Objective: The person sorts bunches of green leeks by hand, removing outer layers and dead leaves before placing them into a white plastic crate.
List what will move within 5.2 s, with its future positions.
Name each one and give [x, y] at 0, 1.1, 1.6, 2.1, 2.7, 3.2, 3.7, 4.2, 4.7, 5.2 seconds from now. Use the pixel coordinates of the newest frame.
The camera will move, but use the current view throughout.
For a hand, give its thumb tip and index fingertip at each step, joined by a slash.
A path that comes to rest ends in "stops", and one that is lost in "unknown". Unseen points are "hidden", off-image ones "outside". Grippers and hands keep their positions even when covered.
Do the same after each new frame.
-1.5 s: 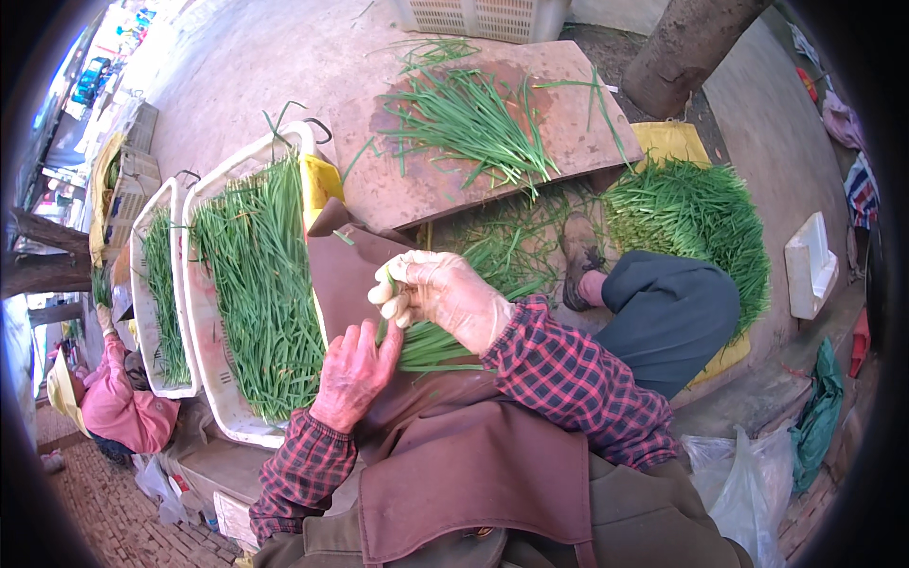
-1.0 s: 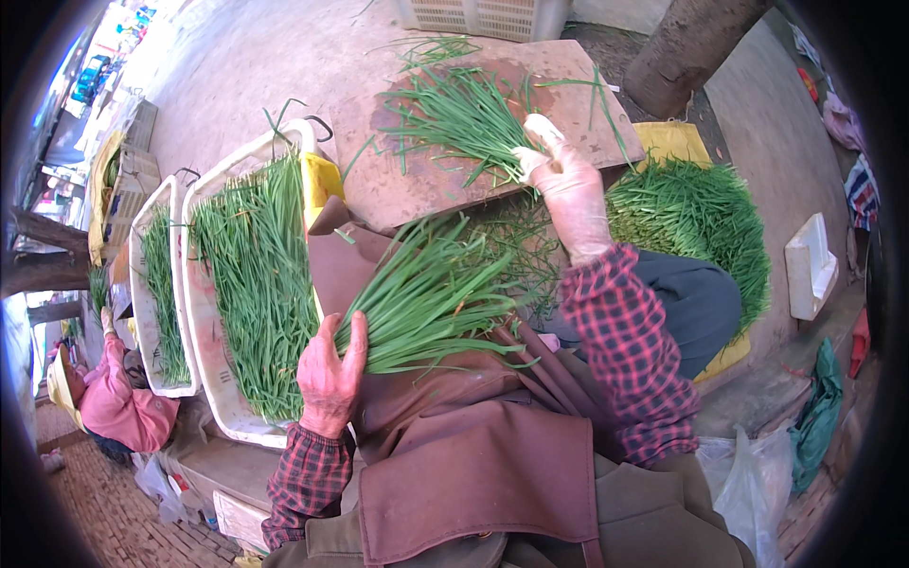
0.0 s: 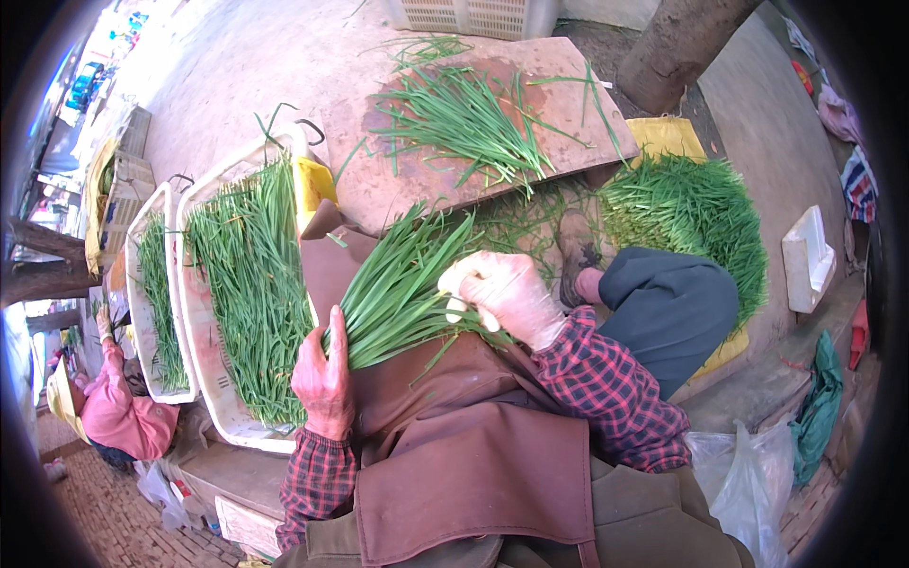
bunch of green leeks: [398, 300] [407, 299] [407, 305] [407, 312] [421, 339] [427, 343] [430, 326] [412, 360] [422, 324] [416, 334]
left hand: [327, 347]/[334, 307] [339, 343]/[350, 306] [349, 344]/[364, 317] [355, 350]/[374, 324] [364, 356]/[398, 327] [364, 352]/[383, 318] [367, 355]/[385, 325] [368, 356]/[387, 324] [351, 359]/[369, 329] [344, 363]/[358, 340]
right hand: [454, 281]/[450, 289] [460, 290]/[453, 286] [467, 271]/[458, 257] [441, 299]/[433, 264] [410, 280]/[410, 269] [397, 288]/[382, 291] [448, 233]/[445, 234] [386, 327]/[386, 327] [506, 218]/[503, 198] [448, 291]/[449, 268]

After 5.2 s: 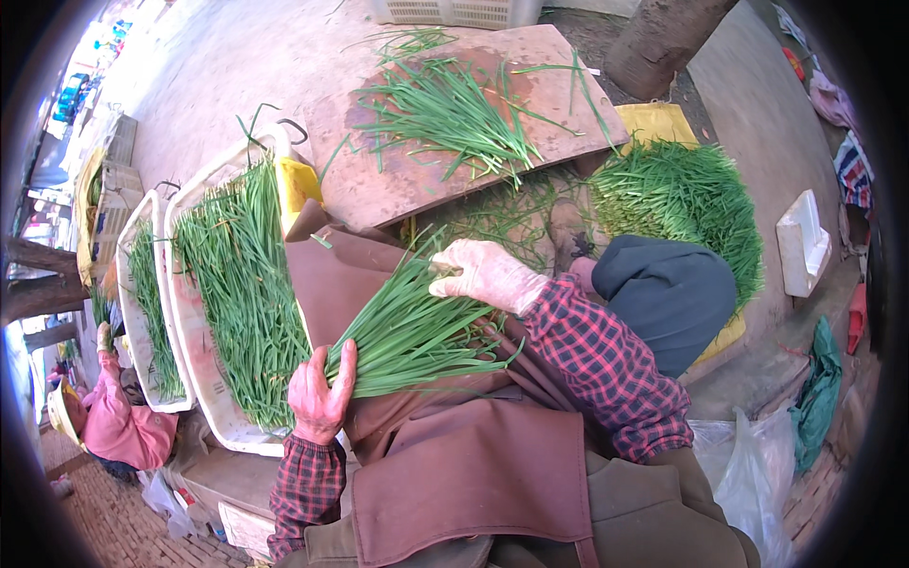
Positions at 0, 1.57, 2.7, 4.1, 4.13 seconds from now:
bunch of green leeks: [406, 332] [400, 320] [382, 315] [395, 351] [395, 351]
left hand: [335, 364]/[348, 341] [330, 359]/[340, 331] [310, 354]/[311, 329] [317, 373]/[320, 359] [317, 374]/[320, 358]
right hand: [438, 287]/[438, 264] [481, 259]/[481, 248] [426, 321]/[426, 326] [422, 290]/[434, 295] [422, 291]/[430, 297]

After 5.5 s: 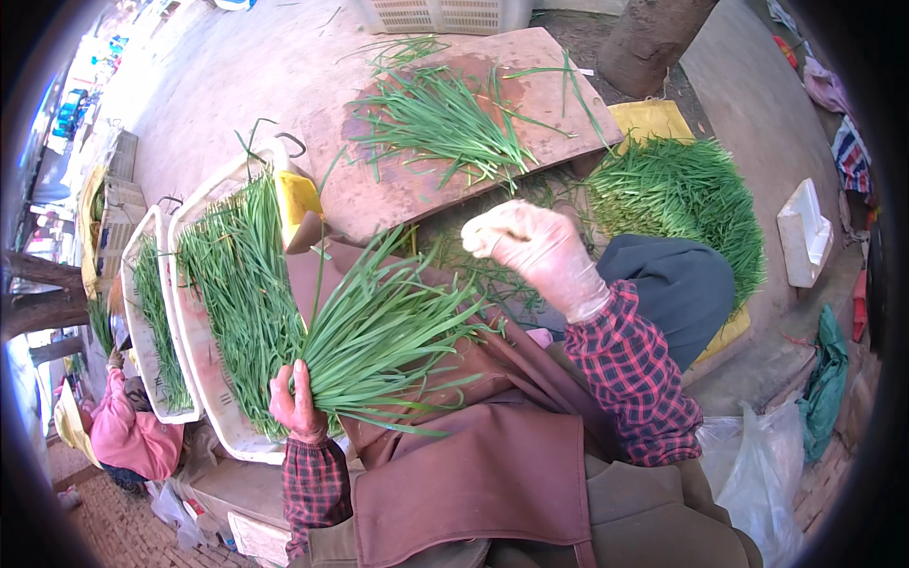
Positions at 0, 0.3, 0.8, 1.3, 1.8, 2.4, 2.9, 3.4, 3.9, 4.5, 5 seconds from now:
bunch of green leeks: [372, 338] [372, 339] [376, 336] [366, 311] [356, 308] [357, 301] [359, 305] [355, 308] [367, 308] [359, 302] [351, 296]
left hand: [319, 376]/[294, 360] [318, 375]/[296, 358] [322, 373]/[303, 353] [310, 361]/[291, 337] [308, 356]/[286, 332] [319, 350]/[289, 328] [314, 355]/[289, 331] [314, 357]/[283, 334] [319, 356]/[294, 332] [318, 352]/[292, 328] [304, 353]/[287, 322]
right hand: [482, 240]/[475, 232] [458, 274]/[460, 255] [430, 273]/[426, 272] [465, 308]/[459, 300] [501, 272]/[495, 275] [482, 300]/[472, 297] [455, 275]/[448, 282] [456, 299]/[442, 301] [460, 267]/[452, 270] [445, 282]/[439, 289] [466, 362]/[458, 323]

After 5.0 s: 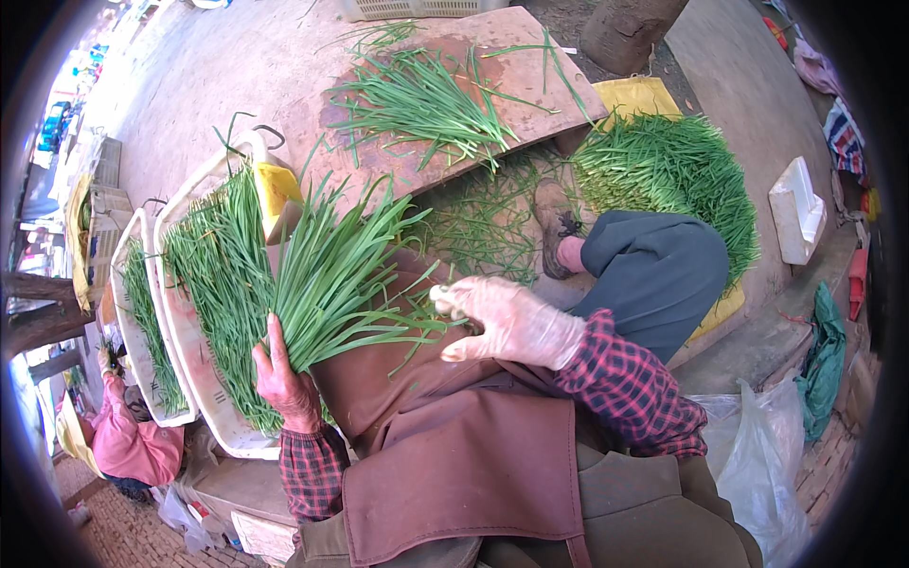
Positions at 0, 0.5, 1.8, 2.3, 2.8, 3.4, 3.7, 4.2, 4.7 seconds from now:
bunch of green leeks: [332, 284] [335, 284] [398, 347] [398, 343] [388, 339] [375, 330] [376, 329] [381, 336] [378, 340]
left hand: [289, 345]/[269, 314] [300, 370]/[291, 340] [378, 425]/[374, 416] [375, 421]/[369, 412] [372, 421]/[367, 409] [368, 415]/[369, 395] [369, 414]/[369, 397] [371, 419]/[371, 404] [371, 426]/[371, 404]
right hand: [450, 345]/[440, 305] [500, 242]/[487, 237] [478, 226]/[479, 245] [487, 224]/[480, 222] [489, 276]/[480, 264] [498, 227]/[483, 224] [465, 300]/[474, 289] [498, 248]/[489, 252] [489, 243]/[490, 224]

